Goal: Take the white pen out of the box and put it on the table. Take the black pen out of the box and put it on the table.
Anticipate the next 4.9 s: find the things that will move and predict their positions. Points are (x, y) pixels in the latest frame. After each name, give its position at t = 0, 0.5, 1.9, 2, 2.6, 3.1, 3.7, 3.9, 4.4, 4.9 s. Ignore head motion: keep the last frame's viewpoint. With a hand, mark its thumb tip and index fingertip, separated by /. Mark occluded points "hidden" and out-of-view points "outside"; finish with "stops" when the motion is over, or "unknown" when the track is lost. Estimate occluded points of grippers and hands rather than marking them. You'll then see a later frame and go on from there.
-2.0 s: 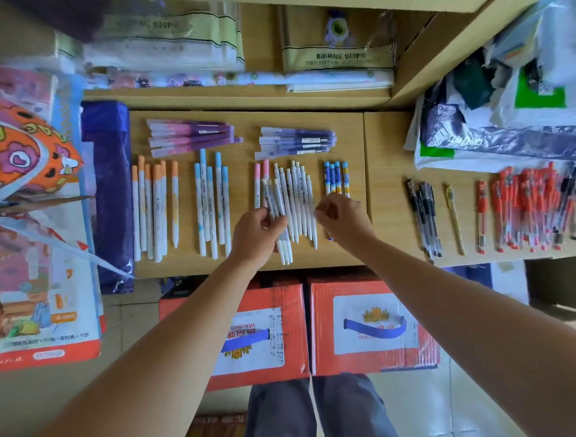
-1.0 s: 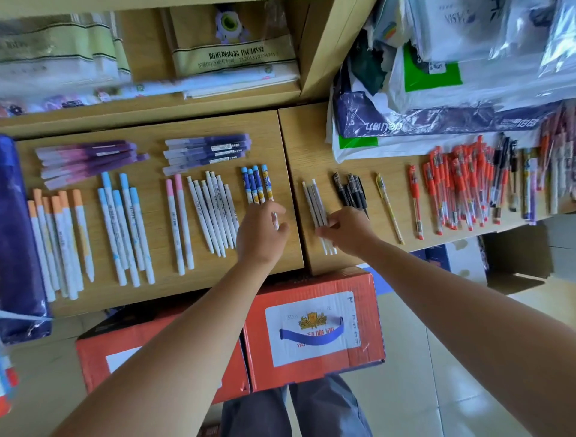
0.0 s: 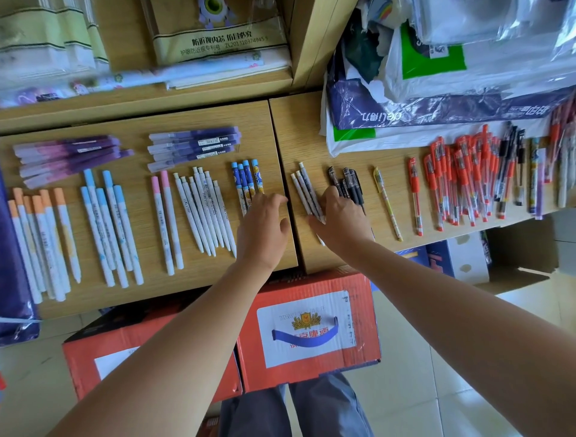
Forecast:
bunch of white-grey pens: (307, 198) (323, 206) stops
pile of black pens: (349, 191) (352, 191) (368, 198) stops
small bunch of black pens: (505, 162) (505, 162) (505, 162) (505, 162) (505, 162) (505, 162) (506, 160) (512, 159) (516, 171) (509, 175)
black gel pen: (520, 167) (520, 167) (520, 167) (520, 167) (520, 167) (520, 167) (520, 167) (520, 167) (527, 155) (519, 164)
red gel pen: hidden hidden hidden hidden hidden (517, 169) (516, 170) (518, 169) (508, 179) (508, 179)
left hand: (285, 214)/(283, 194) (308, 218)/(306, 196) (311, 214)/(314, 209) (323, 214)/(325, 214) (437, 213)/(438, 207) (489, 212)/(494, 190) (487, 199)/(489, 185) (497, 185)/(495, 177) (520, 160)/(511, 178) (515, 167)/(498, 185)
right hand: (312, 211)/(327, 202) (338, 203)/(345, 205) (347, 214)/(347, 213) (355, 219)/(351, 220) (472, 225)/(467, 224) (515, 200)/(509, 195) (492, 174)/(508, 189) (504, 171)/(514, 186) (538, 169)/(540, 179) (530, 166)/(531, 174)

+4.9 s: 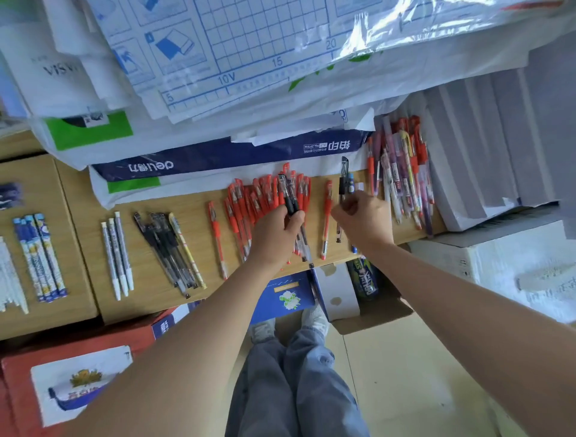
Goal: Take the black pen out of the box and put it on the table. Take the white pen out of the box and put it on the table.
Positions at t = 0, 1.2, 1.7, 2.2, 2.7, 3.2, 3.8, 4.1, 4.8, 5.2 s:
pile of black pens: (166, 252) (164, 245) (173, 239) (171, 245) stops
small bunch of black pens: (296, 219) (172, 237) (201, 229) (187, 244) stops
black gel pen: (342, 199) (188, 234) (214, 224) (197, 241) (197, 243) (196, 242) (189, 243) hidden hidden hidden
blue cartoon-patterned pen: (351, 189) (351, 189) (351, 189) (351, 189) (351, 189) (351, 189) (351, 189) (351, 189) (345, 205) (349, 208)
left hand: (301, 211)/(293, 229) (162, 259)/(148, 240) (188, 257)/(152, 233) (177, 261)/(149, 238) (176, 262)/(150, 238) (176, 262)/(148, 240) (170, 258)/(150, 239) (223, 237)/(225, 239) (340, 225)/(334, 218) (360, 195)/(355, 216)
right hand: (336, 205)/(342, 212) (176, 247)/(180, 256) (202, 235)/(214, 244) (190, 250)/(200, 258) (189, 243)/(202, 243) (194, 239)/(201, 232) (199, 237)/(203, 239) (278, 218)/(277, 220) (352, 231)/(357, 232) (412, 190)/(427, 171)

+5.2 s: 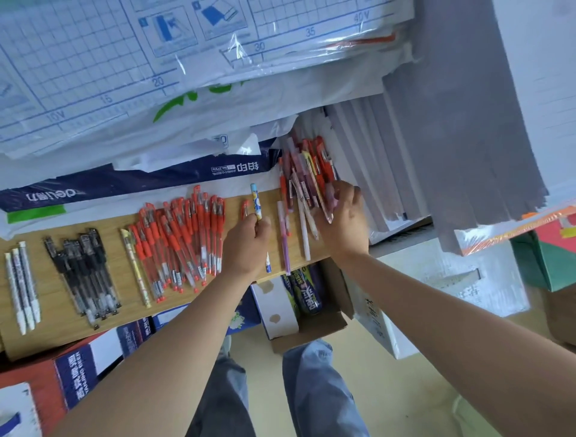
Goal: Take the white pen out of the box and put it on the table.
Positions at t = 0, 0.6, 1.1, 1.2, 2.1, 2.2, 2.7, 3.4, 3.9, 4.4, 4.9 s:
blue cartoon-patterned pen: (261, 227) (258, 234) (251, 228) (253, 228) (260, 221) (260, 221) (261, 224) (264, 222) (265, 234) (217, 255) outside
blue cartoon-patterned pen: hidden hidden hidden hidden hidden hidden hidden hidden (327, 181) (221, 242) outside
white-grey pen: hidden (336, 192) (336, 192) (336, 192) (337, 189) (340, 200) (332, 204) (331, 210) (339, 216) (232, 287) outside
yellow pen: (314, 183) (290, 204) (281, 209) stops
left hand: (264, 214)/(262, 235) (261, 226)/(257, 244) (255, 230)/(262, 241) (256, 231)/(264, 241) (261, 221)/(270, 229) (262, 222)/(271, 230) (263, 225)/(272, 235) (267, 224)/(275, 234) (270, 226)/(277, 236) (221, 242)/(227, 243) outside/(4, 337)
right hand: (317, 207)/(331, 188) (300, 213)/(306, 204) (290, 226)/(292, 215) (300, 216)/(303, 209) (329, 208)/(334, 208) (337, 210)/(340, 208) (332, 208)/(337, 210) (325, 207)/(329, 205) (328, 214)/(332, 218) (239, 279)/(242, 281) (43, 342)/(54, 350)

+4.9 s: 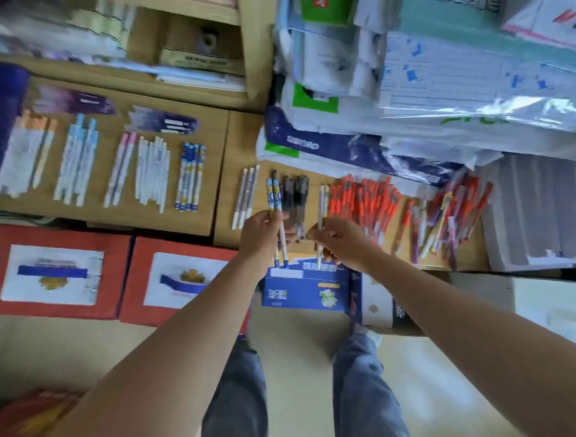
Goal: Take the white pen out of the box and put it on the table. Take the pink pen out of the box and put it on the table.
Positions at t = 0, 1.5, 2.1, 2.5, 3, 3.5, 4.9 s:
blue cartoon-patterned pen: (273, 222) (184, 188) (190, 170) (196, 172) (204, 176) stops
blue cartoon-patterned pen: (281, 219) (190, 176) (195, 171) (209, 173) stops
white-grey pen: (320, 227) (261, 197) (260, 192) stops
left hand: (280, 211)/(289, 218) (191, 184)/(185, 198) (203, 168)/(195, 179) (199, 166)/(195, 163) (188, 175)/(181, 160) (179, 173)/(177, 162) (322, 240)/(328, 235)
right hand: (312, 232)/(314, 240) (260, 198)/(264, 199) (194, 186)/(199, 189) (204, 187)/(209, 194) (205, 185)/(215, 190) (213, 181)/(212, 184) (359, 256)/(355, 257)

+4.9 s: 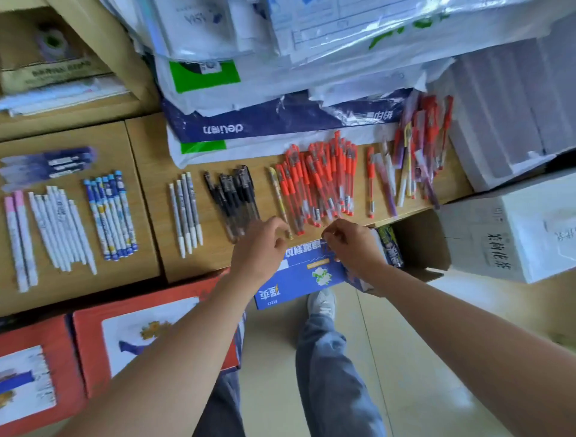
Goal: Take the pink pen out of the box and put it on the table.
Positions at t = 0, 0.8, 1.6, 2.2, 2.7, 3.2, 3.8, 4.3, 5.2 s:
yellow pen: (408, 160) (416, 151) (386, 144) (280, 197) (275, 174) (275, 174) (277, 198) (282, 194) (282, 194)
pile of red pens: (318, 182) (318, 182) (318, 182) (318, 182) (318, 182) (314, 174) (328, 176) (340, 176) (341, 167)
left hand: (280, 236)/(287, 226) (320, 207)/(318, 185) (309, 204)/(307, 188) (266, 214)/(265, 197) (285, 202)/(287, 192) (295, 199)/(286, 184) (276, 201)/(279, 194) (315, 193)/(307, 175) (350, 183)/(354, 177)
right hand: (328, 236)/(325, 238) (407, 183)/(412, 179) (379, 172)/(383, 174) (279, 215)/(285, 215) (326, 196)/(324, 194) (324, 191)/(324, 185) (299, 199)/(293, 191) (368, 171)/(366, 168) (400, 177)/(408, 188)

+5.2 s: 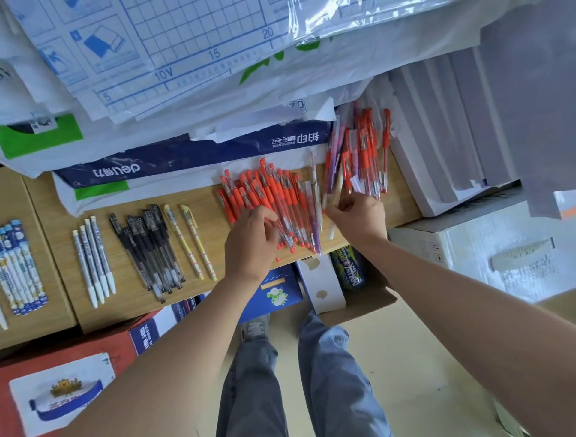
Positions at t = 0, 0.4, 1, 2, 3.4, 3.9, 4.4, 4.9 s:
white pen with orange cap: (336, 198) (342, 201) (315, 208) (295, 209) (250, 214) (104, 286) outside outside
bunch of translucent pink pens: (357, 186) (357, 186) (361, 198) (360, 176) (297, 233) (175, 309) (2, 382) outside
left hand: (267, 222)/(274, 214) (326, 197)/(329, 213) (319, 196)/(318, 211) (300, 196)/(298, 211) (267, 196)/(261, 208) (126, 258)/(130, 282) outside outside
right hand: (332, 208)/(341, 219) (342, 215)/(343, 220) (363, 206)/(373, 205) (348, 185)/(361, 190) (286, 233)/(299, 237) (160, 312)/(173, 316) outside/(3, 377) outside

